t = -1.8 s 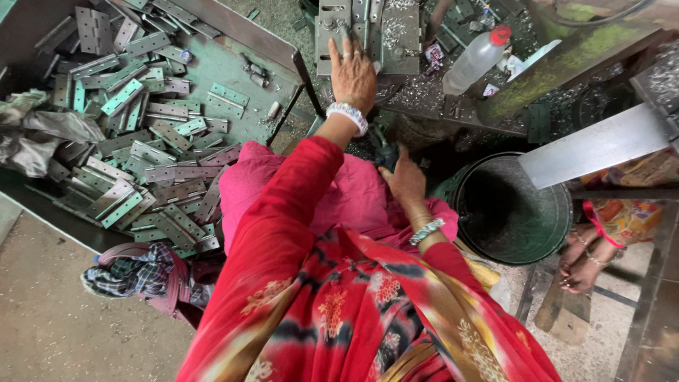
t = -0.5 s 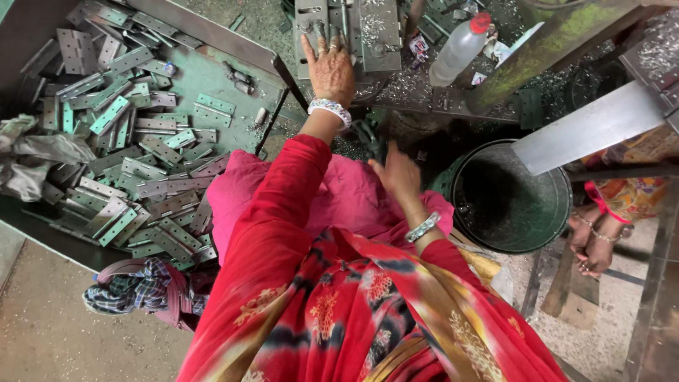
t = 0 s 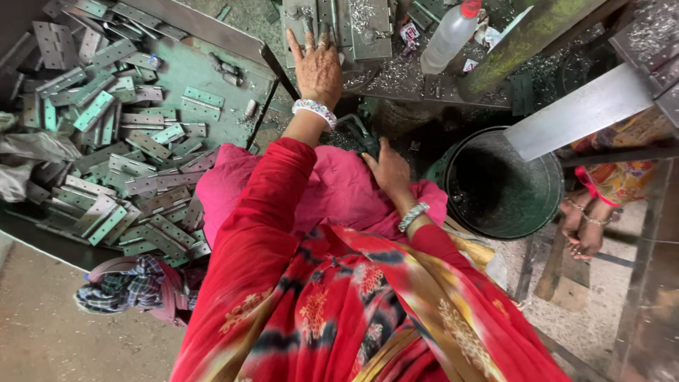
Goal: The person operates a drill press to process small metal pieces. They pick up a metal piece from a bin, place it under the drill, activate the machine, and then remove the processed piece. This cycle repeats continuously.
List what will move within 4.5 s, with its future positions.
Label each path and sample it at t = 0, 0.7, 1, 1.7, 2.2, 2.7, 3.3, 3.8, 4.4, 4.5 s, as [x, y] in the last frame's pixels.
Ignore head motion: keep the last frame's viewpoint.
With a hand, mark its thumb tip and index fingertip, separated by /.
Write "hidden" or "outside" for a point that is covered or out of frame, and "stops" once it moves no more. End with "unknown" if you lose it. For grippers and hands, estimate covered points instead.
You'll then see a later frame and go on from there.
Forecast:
drill press lever with black grip: [370, 146] [365, 130] [373, 149] [361, 120] [359, 120] [372, 142] [366, 142] [367, 138] [360, 128] [368, 128]
steel hinge: [333, 21] [334, 6] outside [333, 10] [337, 60] [336, 21] [330, 27] [330, 16] [336, 14] [336, 14]
left hand: [338, 60]/[332, 40] [335, 46]/[332, 26] [336, 29]/outside [344, 53]/[341, 31] [347, 90]/[332, 81] [333, 58]/[328, 38] [344, 71]/[324, 42] [335, 56]/[328, 36] [304, 72]/[298, 69] [255, 81]/[249, 81]
right hand: [363, 154]/[384, 138] [364, 151]/[385, 140] [363, 159]/[385, 137] [360, 126]/[374, 116] [357, 130]/[373, 122] [361, 150]/[378, 133] [360, 150]/[375, 130] [367, 152]/[380, 132] [363, 136]/[373, 115] [364, 129]/[377, 112]

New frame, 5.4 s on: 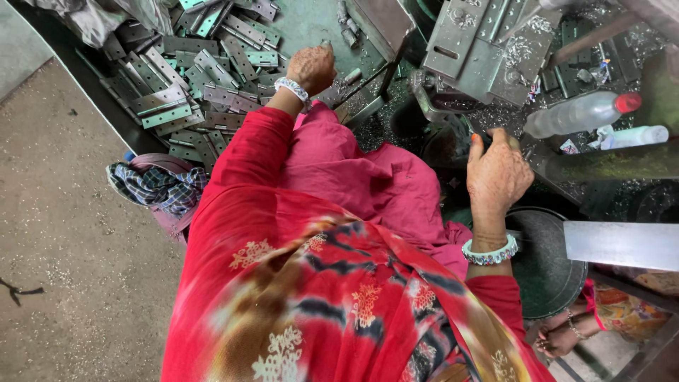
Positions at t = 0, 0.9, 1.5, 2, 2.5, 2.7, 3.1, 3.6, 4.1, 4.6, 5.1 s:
drill press lever with black grip: [483, 140] [473, 135] [461, 159] [459, 157] [457, 161] [447, 177] [448, 166] [450, 181] [451, 175] [474, 136] [460, 140]
steel hinge: [325, 51] [479, 63] [492, 46] [490, 43] [492, 40] [496, 38] [497, 18] [503, 38] [503, 15] [485, 80] [484, 48]
left hand: [329, 61]/[321, 57] [469, 99]/[474, 79] [478, 75]/[480, 51] [475, 71]/[479, 52] [478, 76]/[479, 53] [476, 79]/[477, 57] [483, 55]/[493, 25] [479, 80]/[486, 45] [486, 43]/[490, 24] [470, 97]/[473, 76] [474, 79]/[476, 58]
right hand: [477, 135]/[493, 133] [467, 142]/[489, 137] [448, 172]/[484, 151] [447, 167]/[474, 156] [445, 168]/[470, 157] [437, 175]/[460, 166] [439, 173]/[464, 160] [439, 179]/[460, 168] [439, 173]/[459, 164] [463, 150]/[480, 143] [456, 153]/[473, 146]

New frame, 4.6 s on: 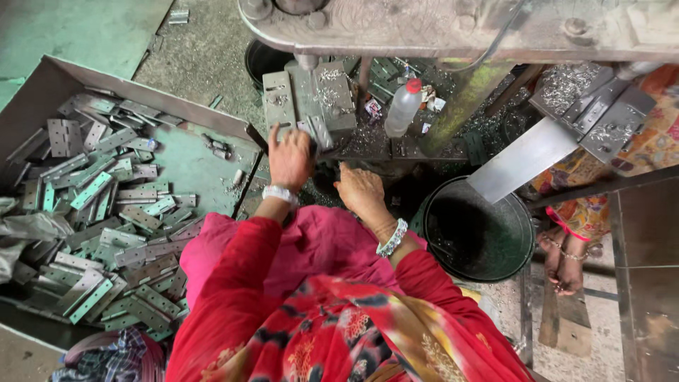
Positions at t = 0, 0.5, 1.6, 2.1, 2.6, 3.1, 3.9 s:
drill press lever with black grip: [337, 170] [330, 178] [343, 198] [340, 194] [339, 186] [340, 200] [342, 192]
steel hinge: [315, 133] [305, 113] [309, 120] [305, 119] [301, 104] [305, 108] [305, 98]
left hand: [314, 148]/[306, 135] [312, 135]/[305, 122] [315, 135]/[302, 121] [309, 137]/[301, 124] [306, 135]/[302, 120] [308, 137]/[300, 122] [312, 127]/[303, 113]
right hand: [337, 184]/[346, 172] [334, 189]/[343, 177] [337, 205]/[349, 189] [337, 199]/[348, 183] [338, 202]/[351, 185] stops

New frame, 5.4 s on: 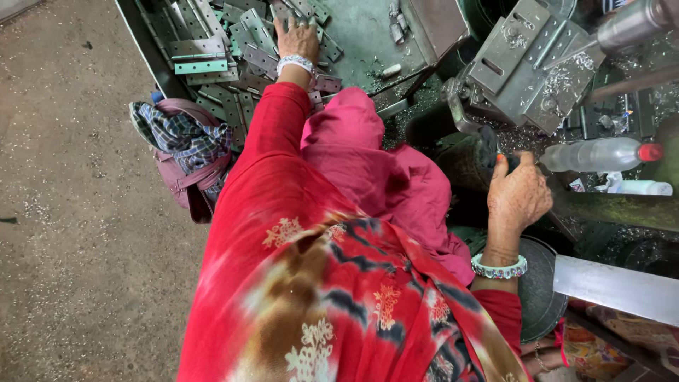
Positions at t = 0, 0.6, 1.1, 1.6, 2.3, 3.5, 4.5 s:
drill press lever with black grip: [503, 161] [515, 159] hidden hidden hidden [474, 185] [473, 178]
steel hinge: [302, 15] [355, 18] [546, 154] [547, 161] [535, 160] [562, 70] [571, 50]
left hand: [312, 31]/[312, 21] [354, 25]/[347, 12] [530, 139]/[540, 122] [543, 144]/[535, 125] [516, 125]/[514, 114] [524, 94]/[522, 83] [523, 84]/[533, 62]
right hand: [501, 156]/[520, 154] [503, 155]/[529, 143] [531, 153]/[562, 145] [529, 161]/[539, 146] [529, 170]/[548, 141] [461, 187]/[489, 177] [463, 181]/[489, 174]

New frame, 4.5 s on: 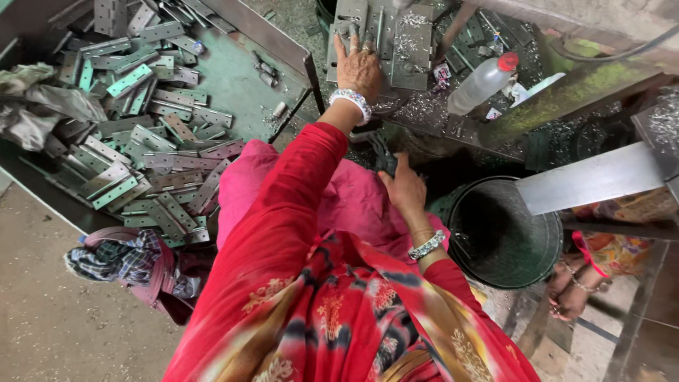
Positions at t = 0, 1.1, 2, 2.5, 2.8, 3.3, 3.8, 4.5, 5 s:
drill press lever with black grip: [386, 163] [385, 147] [386, 168] [385, 171] [386, 160] [385, 169] [396, 141] stops
steel hinge: [380, 32] [381, 31] [380, 55] [379, 51] [382, 32] [379, 19] [384, 29] stops
left hand: [377, 70]/[374, 49] [386, 69]/[387, 58] [379, 80]/[374, 56] [379, 79]/[372, 60] [381, 64]/[375, 42] [378, 59]/[380, 25] [271, 89]/[267, 90] [232, 138]/[232, 122] [234, 127]/[235, 127]
right hand: [379, 170]/[397, 153] [382, 160]/[398, 141] [378, 173]/[393, 155] [376, 174]/[392, 157] [380, 165]/[396, 147] [377, 172]/[393, 153] [390, 142]/[405, 134] stops

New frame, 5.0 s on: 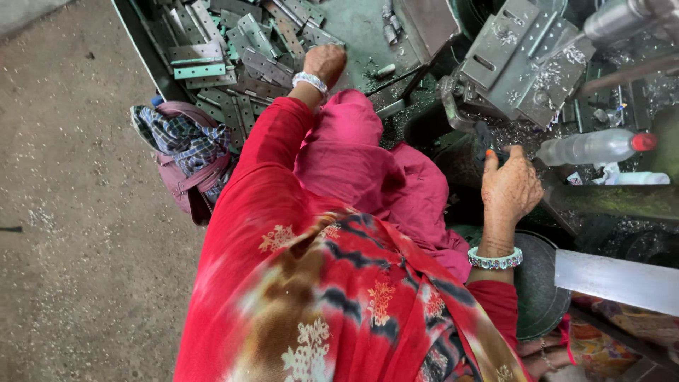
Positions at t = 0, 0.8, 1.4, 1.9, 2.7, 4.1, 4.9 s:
drill press lever with black grip: [496, 155] hidden hidden hidden [552, 207] hidden [486, 165]
steel hinge: [327, 40] [519, 134] [519, 141] [523, 143] outside [565, 166] [523, 73]
left hand: [335, 59]/[335, 60] [529, 130]/[518, 107] [542, 135]/[531, 118] [537, 146]/[518, 120] [478, 94]/[475, 96] [553, 150]/[549, 139] [521, 90]/[525, 62]
right hand: [490, 154]/[510, 154] [511, 142]/[530, 135] [517, 148]/[528, 135] [521, 153]/[522, 139] outside [572, 186]/[595, 159] [477, 174]/[513, 153]

